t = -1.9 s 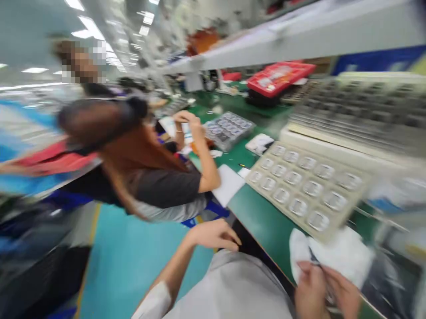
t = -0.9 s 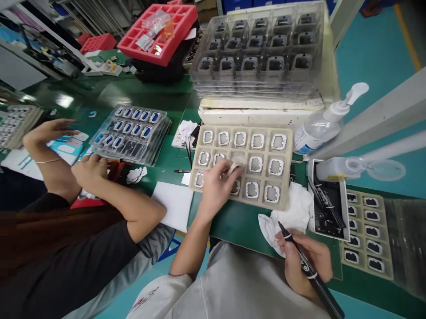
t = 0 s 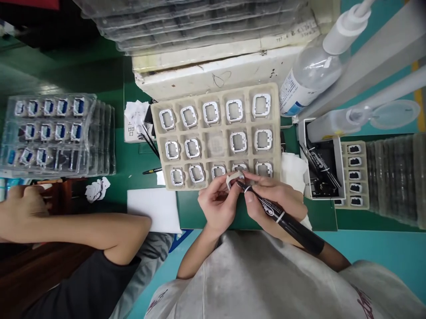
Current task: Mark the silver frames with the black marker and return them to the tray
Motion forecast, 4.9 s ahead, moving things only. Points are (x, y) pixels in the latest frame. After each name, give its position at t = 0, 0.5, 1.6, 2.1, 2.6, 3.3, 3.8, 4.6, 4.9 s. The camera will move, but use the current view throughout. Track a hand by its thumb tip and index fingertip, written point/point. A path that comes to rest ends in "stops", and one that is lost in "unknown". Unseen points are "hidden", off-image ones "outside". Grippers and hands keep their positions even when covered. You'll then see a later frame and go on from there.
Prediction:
black marker: (283, 219) (281, 217) (277, 222) (271, 226) (275, 225) (282, 220) stops

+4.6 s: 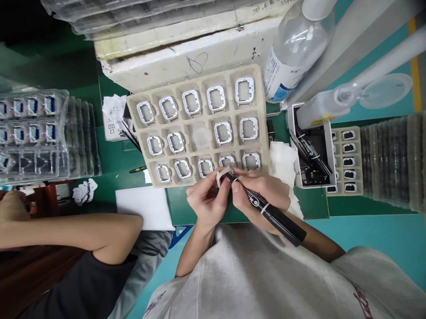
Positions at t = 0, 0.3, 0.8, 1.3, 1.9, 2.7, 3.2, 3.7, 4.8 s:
black marker: (268, 210) (267, 210) (276, 214) (273, 212) (274, 212) (277, 214) (280, 220) (279, 230) (288, 225)
silver frame: (225, 175) (226, 175) (225, 177) (227, 178) (228, 177) (228, 179) (228, 181) (226, 182) (231, 185)
left hand: (230, 178)/(228, 168) (231, 177)/(230, 167) (233, 176)/(229, 171) (234, 178)/(229, 171) (233, 179)/(230, 170) (239, 178)/(233, 172) (236, 180)/(231, 174) (234, 179)/(230, 176) (238, 183)/(238, 177)
right hand: (235, 181)/(233, 184) (234, 181)/(233, 185) (239, 185)/(238, 188) (237, 184)/(237, 188) (237, 183)/(238, 187) (241, 187)/(240, 191) (240, 189)/(239, 193) (240, 199)/(237, 204) (248, 196)/(245, 202)

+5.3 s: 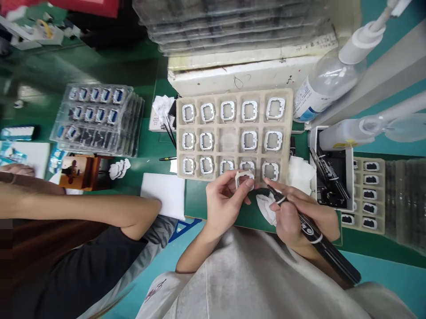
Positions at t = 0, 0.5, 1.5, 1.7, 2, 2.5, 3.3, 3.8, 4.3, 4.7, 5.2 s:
black marker: (314, 236) (314, 236) (312, 238) (312, 238) (320, 237) (308, 223) (294, 222) (293, 222) (291, 224) (295, 220) (293, 224)
silver frame: (244, 180) (227, 135) (227, 139) stops
silver frame: (249, 140) (249, 140) (249, 140) (252, 142) (246, 147) (253, 177) (255, 178) stops
left hand: (255, 177)/(250, 178) (229, 139)/(221, 140) (247, 146)/(244, 133) (247, 146)/(244, 137) (249, 149)/(236, 148) (260, 178)/(253, 178) (261, 181)/(256, 180) (257, 183)/(257, 181) stops

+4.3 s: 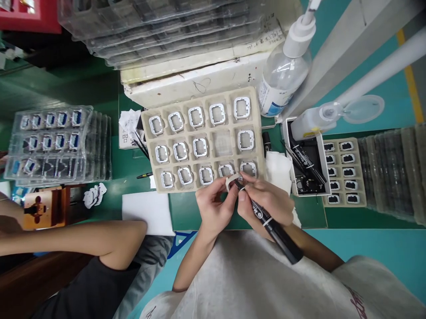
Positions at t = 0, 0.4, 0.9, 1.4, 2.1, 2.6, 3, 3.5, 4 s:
black marker: (270, 223) (273, 218) (271, 223) (274, 222) (276, 222) (278, 227) (279, 232) (280, 237) (288, 224)
left hand: (239, 184)/(237, 184) (237, 184)/(236, 183) (238, 185)/(236, 183) (239, 186)/(235, 185) (247, 187)/(236, 185) (245, 189)/(235, 185) (247, 190)/(237, 185) (242, 188)/(236, 189) (243, 186)/(240, 186)

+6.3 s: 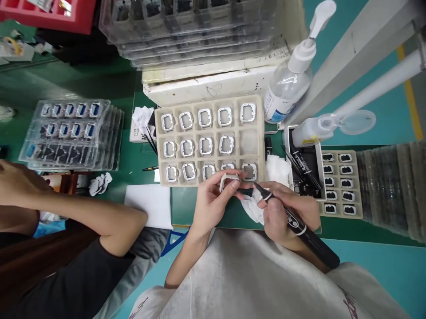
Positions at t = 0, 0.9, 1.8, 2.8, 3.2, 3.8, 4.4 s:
black marker: (297, 225) (273, 219) (271, 221) (271, 223) (275, 220) (276, 220) (279, 221)
silver frame: (230, 182) (237, 181) (238, 182) (238, 182) (239, 182) (238, 183) (236, 185)
left hand: (240, 179)/(241, 174) (244, 182)/(246, 177) (244, 182)/(247, 178) (244, 184)/(246, 178) (244, 184)/(247, 179) (252, 184)/(250, 181) (248, 183)/(248, 181)
right hand: (264, 198)/(263, 204) (244, 189)/(241, 189) (244, 188)/(239, 189) (246, 190)/(242, 190) (247, 190)/(244, 188) (247, 190)/(245, 192) (248, 192)/(248, 194)

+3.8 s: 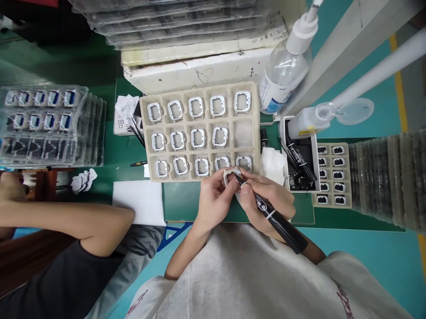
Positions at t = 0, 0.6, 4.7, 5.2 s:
black marker: (272, 214) (275, 215) hidden (262, 215)
silver frame: (232, 176) (230, 179) (242, 133) (242, 133)
silver frame: (154, 112) (154, 112) (223, 180) (226, 180)
left hand: (248, 177)/(245, 174) (243, 176)/(243, 174) (237, 180)/(235, 186) (233, 181)/(230, 190)

